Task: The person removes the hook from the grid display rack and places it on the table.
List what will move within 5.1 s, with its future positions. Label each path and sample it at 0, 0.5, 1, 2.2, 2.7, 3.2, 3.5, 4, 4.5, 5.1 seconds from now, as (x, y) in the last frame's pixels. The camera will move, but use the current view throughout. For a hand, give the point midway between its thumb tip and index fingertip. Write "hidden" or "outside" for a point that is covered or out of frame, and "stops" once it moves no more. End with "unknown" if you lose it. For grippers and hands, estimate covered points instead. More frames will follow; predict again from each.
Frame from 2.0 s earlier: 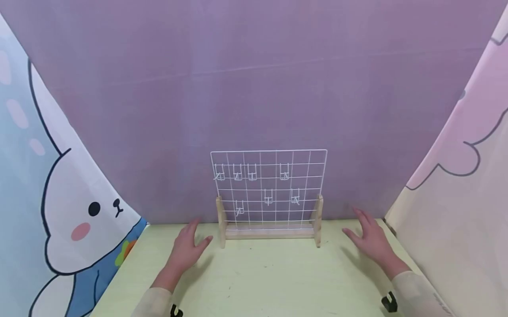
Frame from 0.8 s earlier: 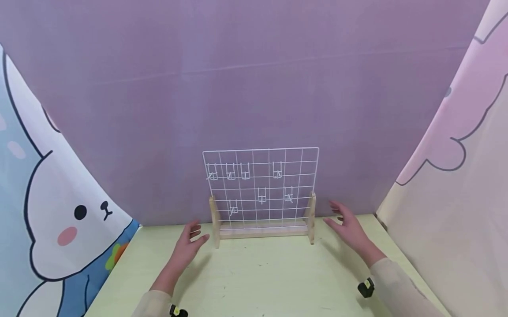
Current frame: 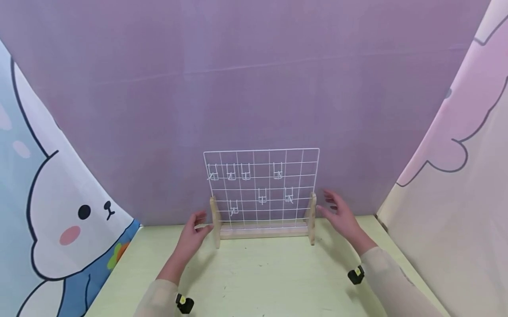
white wire hook: (214, 174) (214, 174) (214, 174) (214, 174) (214, 174) (214, 173) (214, 173) (214, 170) (210, 173) (208, 185)
left hand: (207, 218) (207, 208) (208, 199) (210, 183) (210, 178) (210, 177) (210, 177) (206, 173) (200, 176) (198, 188)
right hand: (320, 199) (318, 195) (314, 194) (310, 197) stops

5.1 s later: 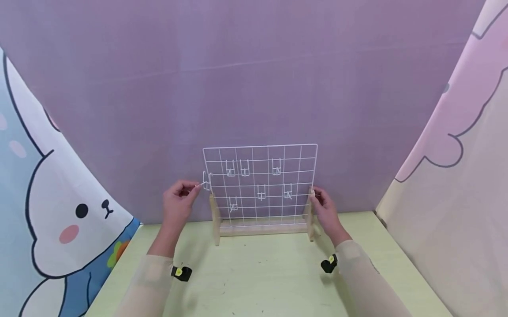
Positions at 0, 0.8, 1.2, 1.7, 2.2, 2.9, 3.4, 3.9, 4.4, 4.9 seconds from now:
white wire hook: (207, 182) (205, 200) (206, 211) (213, 222) (215, 227) (221, 233) (223, 236) (223, 242) (224, 246) (224, 248)
left hand: (197, 186) (194, 202) (194, 210) (201, 219) (206, 222) (215, 228) (219, 231) (220, 236) (220, 241) (220, 242)

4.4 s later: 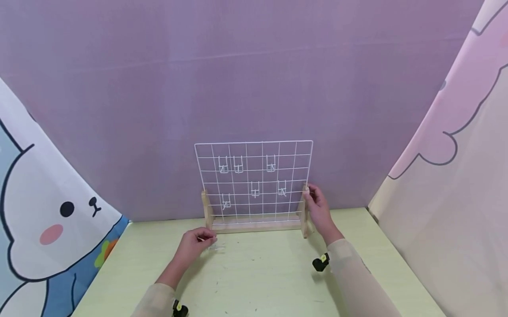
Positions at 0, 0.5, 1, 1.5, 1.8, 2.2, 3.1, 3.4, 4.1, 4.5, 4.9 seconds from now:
left hand: (213, 239) (213, 241) (213, 243) (214, 241) (215, 237) (216, 232) (220, 214) (221, 211) stops

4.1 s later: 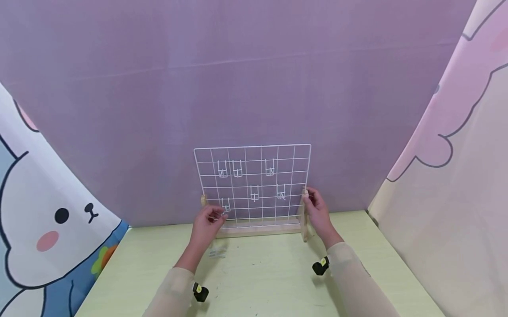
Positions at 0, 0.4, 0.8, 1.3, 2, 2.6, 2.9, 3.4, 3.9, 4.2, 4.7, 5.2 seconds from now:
white wire hook: (226, 206) (226, 207) (226, 206) (226, 206) (226, 201) (228, 206) (229, 209) (229, 213) (228, 216) (228, 219) (228, 222) (230, 229)
left hand: (224, 214) (224, 214) (223, 214) (221, 214) (220, 209) (220, 209) (219, 211) (219, 214) (220, 215) (220, 216) (222, 220) (224, 225)

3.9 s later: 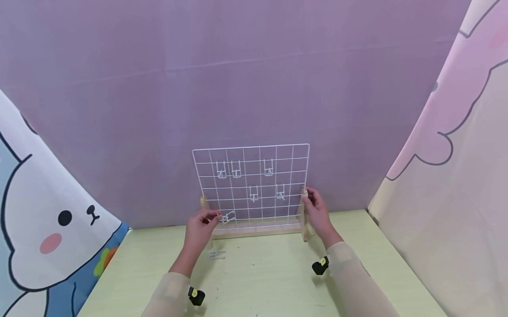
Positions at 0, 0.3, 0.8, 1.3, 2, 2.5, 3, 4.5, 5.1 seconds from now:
white wire hook: (228, 217) (228, 219) (228, 223) (229, 230) (230, 236) (230, 240) stops
left hand: (220, 216) (220, 217) (221, 220) (223, 226) (224, 232) (224, 234) (226, 236) (227, 236) (226, 229)

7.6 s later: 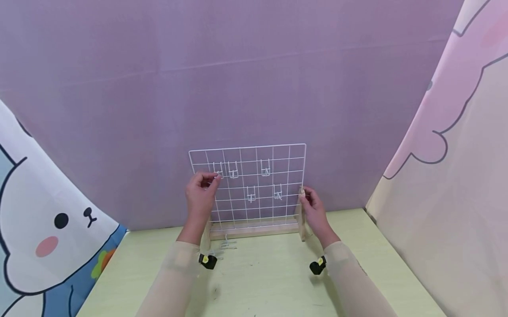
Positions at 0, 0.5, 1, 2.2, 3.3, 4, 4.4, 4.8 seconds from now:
white wire hook: (218, 172) (218, 171) (217, 170) (217, 174) (223, 191) (229, 202) (233, 212) (236, 218)
left hand: (216, 176) (216, 177) (215, 175) (213, 179) (218, 196) (222, 207) (226, 214) (227, 220)

